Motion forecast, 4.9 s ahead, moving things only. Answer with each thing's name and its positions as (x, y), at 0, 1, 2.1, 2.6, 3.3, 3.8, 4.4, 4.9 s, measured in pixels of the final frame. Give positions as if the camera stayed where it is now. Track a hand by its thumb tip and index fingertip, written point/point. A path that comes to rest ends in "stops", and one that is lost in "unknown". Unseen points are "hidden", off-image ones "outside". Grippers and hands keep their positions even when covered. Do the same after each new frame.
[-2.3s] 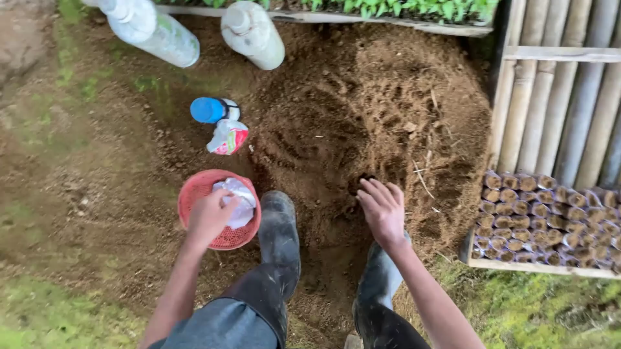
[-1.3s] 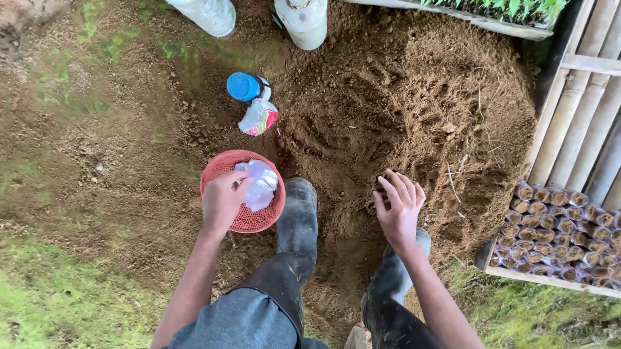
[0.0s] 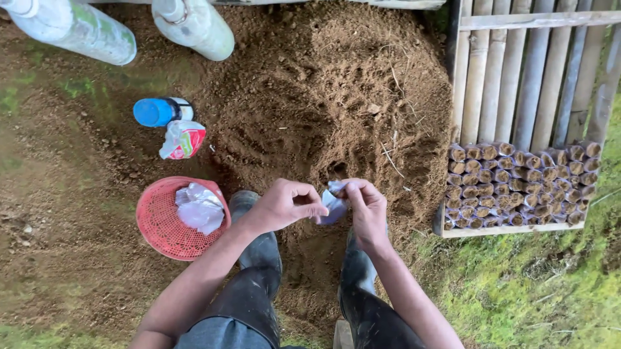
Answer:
small clear plastic seedling bag: (333, 204) (370, 177) (352, 179) (356, 177) (354, 183) (351, 190) (354, 185) (353, 183)
left hand: (331, 212)/(322, 217) (205, 213)/(189, 202) (352, 169)/(354, 174) (350, 170)/(349, 156) (351, 172)/(357, 178) (357, 175)/(363, 184) (351, 184)/(350, 186) (350, 183)/(349, 185)
right hand: (349, 181)/(340, 186) (374, 181)/(367, 182) (356, 183)/(352, 179) (349, 185)/(352, 192) (367, 184)/(371, 170) (361, 184)/(358, 187) (353, 190)/(352, 184) (366, 177)/(357, 182)

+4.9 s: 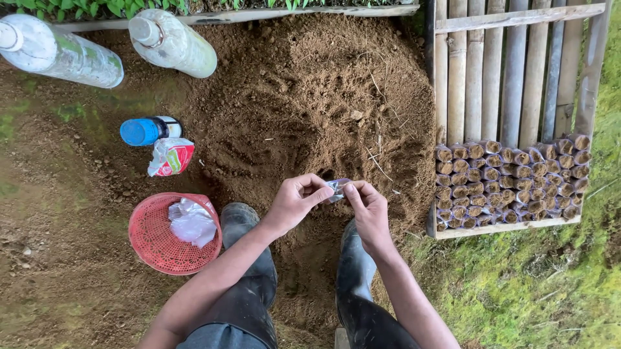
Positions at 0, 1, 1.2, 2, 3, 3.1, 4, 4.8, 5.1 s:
small clear plastic seedling bag: (336, 190) (340, 196) (340, 197) (340, 193) (341, 192) (342, 193) (346, 191) (316, 176) (280, 154)
left hand: (331, 191)/(332, 192) (348, 194)/(343, 205) (347, 197)/(343, 205) (340, 187)/(333, 183) (337, 191)/(337, 187) (336, 191)/(341, 188) (333, 185)/(349, 185) (302, 177)/(316, 173) (304, 177)/(282, 165)
right hand: (349, 184)/(341, 189) (338, 200)/(341, 195) (341, 200)/(342, 199) (349, 193)/(343, 190) (349, 194)/(345, 196) (350, 195)/(346, 197) (334, 201)/(345, 174) (315, 201)/(327, 171) (321, 177)/(305, 159)

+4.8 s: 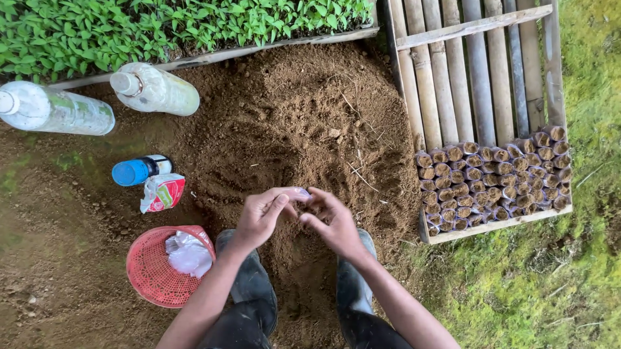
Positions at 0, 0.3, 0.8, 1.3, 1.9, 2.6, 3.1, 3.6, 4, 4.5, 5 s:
small clear plastic seedling bag: (299, 195) (262, 178) (294, 188) (300, 185) (302, 187) (293, 187) (301, 183) (299, 189) (305, 189) (301, 190) (296, 191)
left hand: (285, 197)/(298, 192) (286, 197)/(266, 188) (314, 211)/(296, 200) (315, 207)/(299, 194) (318, 209)/(300, 199) (309, 211)/(293, 197) (312, 207)/(295, 207) (308, 208)/(298, 199) (313, 210)/(301, 203) (311, 218)/(301, 205) (305, 213)/(295, 203)
right hand: (301, 219)/(311, 189) (308, 196)/(289, 180) (325, 170)/(325, 163) (317, 198)/(306, 186) (330, 183)/(315, 164) (324, 203)/(316, 181) (319, 195)/(321, 170) (327, 187)/(324, 181) (326, 192)/(321, 178) (335, 202)/(308, 181) (324, 186)/(323, 178)

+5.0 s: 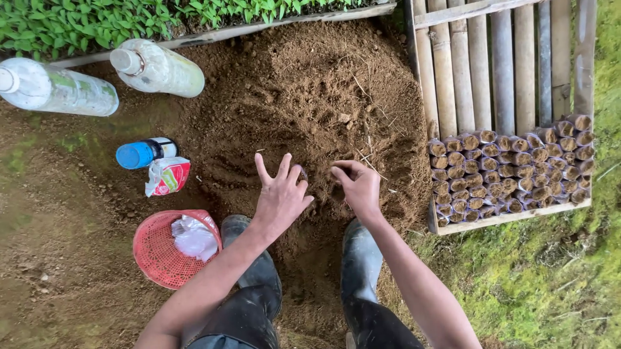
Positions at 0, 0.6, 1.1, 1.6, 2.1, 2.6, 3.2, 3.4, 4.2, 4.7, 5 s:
small clear plastic seedling bag: (301, 175) (293, 158) (289, 166) (305, 174) (317, 183) (315, 184) (297, 157) (295, 159) (310, 175) (319, 187) (299, 166)
left hand: (310, 198)/(300, 189) (290, 176)/(293, 172) (284, 184)/(287, 180) (307, 195)/(302, 188) (308, 201)/(304, 195) (313, 211)/(302, 197) (304, 185)/(295, 167) (303, 186)/(293, 170) (312, 200)/(305, 191) (309, 207)/(312, 195) (303, 191)/(297, 175)
right hand: (331, 171)/(330, 163) (304, 241)/(274, 234) (313, 190)/(304, 187) (337, 179)/(332, 163) (354, 189)/(307, 185) (351, 197)/(311, 183) (302, 231)/(270, 227) (296, 229)/(276, 228) (340, 181)/(337, 165) (349, 191)/(312, 187) (326, 218)/(306, 216)

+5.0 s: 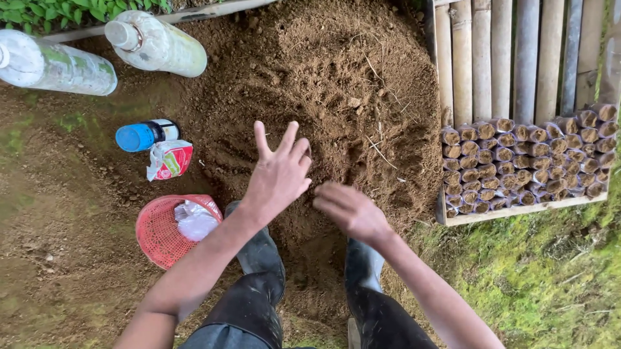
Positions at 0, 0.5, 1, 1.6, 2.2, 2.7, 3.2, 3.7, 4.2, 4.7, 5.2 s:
small clear plastic seedling bag: (305, 152) (291, 145) (287, 148) (313, 165) (325, 170) (315, 166) (289, 152) (301, 163) (318, 166) (325, 180) (323, 178)
left hand: (308, 178)/(302, 162) (294, 166)/(290, 156) (289, 167)/(284, 158) (310, 186)/(308, 183) (316, 188)/(317, 183) (317, 190)/(311, 178) (283, 169)/(286, 163) (295, 180)/(298, 176) (309, 183)/(311, 183) (316, 195)/(314, 192) (316, 200)/(315, 188)
right hand: (331, 206)/(311, 203) (282, 227)/(261, 209) (281, 212)/(279, 210) (339, 167)/(335, 153) (348, 175)/(318, 171) (353, 182)/(332, 168) (300, 220)/(280, 211) (324, 178)/(323, 170) (350, 174)/(333, 166) (356, 179)/(314, 177) (348, 187)/(322, 182)

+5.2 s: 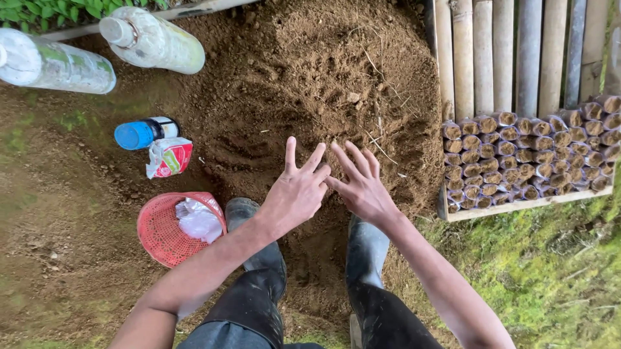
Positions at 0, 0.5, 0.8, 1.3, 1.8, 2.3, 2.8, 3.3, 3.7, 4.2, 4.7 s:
small clear plastic seedling bag: (323, 174) (293, 140) (283, 138) (291, 153) (312, 160) (314, 166) (324, 178) (321, 177) stops
left hand: (316, 196)/(315, 184) (284, 162)/(290, 154) (274, 162)/(281, 151) (282, 168)/(289, 166) (308, 178)/(309, 175) (308, 179)/(308, 179) (307, 188)/(309, 189) (312, 191)/(312, 187) (313, 198)/(313, 189) (312, 192)/(311, 186) (311, 191)/(310, 189)
right hand: (348, 183)/(322, 178) (320, 208)/(297, 197) (303, 192)/(275, 180) (314, 173)/(313, 166) (340, 168)/(333, 150) (346, 174)/(309, 169) (348, 175)/(314, 180) (352, 180)/(316, 179) (349, 184)/(318, 177) (350, 182)/(313, 173) (345, 185)/(312, 179)

